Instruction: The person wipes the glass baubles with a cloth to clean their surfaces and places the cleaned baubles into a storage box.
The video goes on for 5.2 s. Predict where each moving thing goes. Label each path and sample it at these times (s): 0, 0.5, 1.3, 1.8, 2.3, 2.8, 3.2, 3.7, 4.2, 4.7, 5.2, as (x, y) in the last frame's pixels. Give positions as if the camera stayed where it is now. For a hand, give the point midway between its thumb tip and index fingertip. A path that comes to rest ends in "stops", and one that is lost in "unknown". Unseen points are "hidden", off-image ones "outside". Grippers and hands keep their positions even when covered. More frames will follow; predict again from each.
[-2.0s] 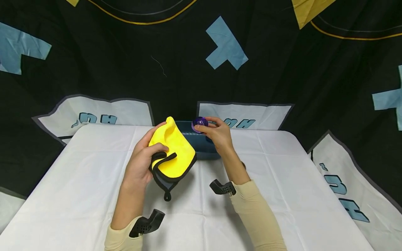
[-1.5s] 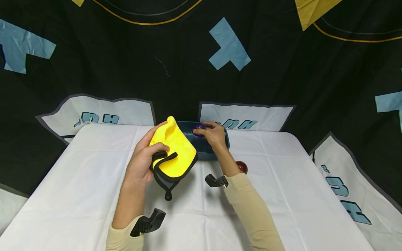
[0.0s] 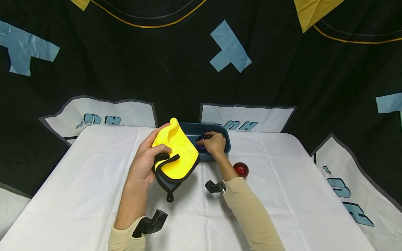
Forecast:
yellow cleaning cloth with dark trim: (176, 156) (176, 156) (176, 156) (178, 157) (179, 157) (179, 157) (180, 158) (180, 158) (180, 159) (184, 160) (187, 163)
red glass bauble: (241, 170) (241, 170) (241, 170) (241, 170) (241, 170) (241, 170) (242, 170) (242, 170) (240, 167) (223, 152) (200, 145)
right hand: (202, 138) (202, 139) (206, 136) (223, 131) (244, 146) (244, 163) (242, 167) (240, 168) (239, 164) (222, 150) (202, 142)

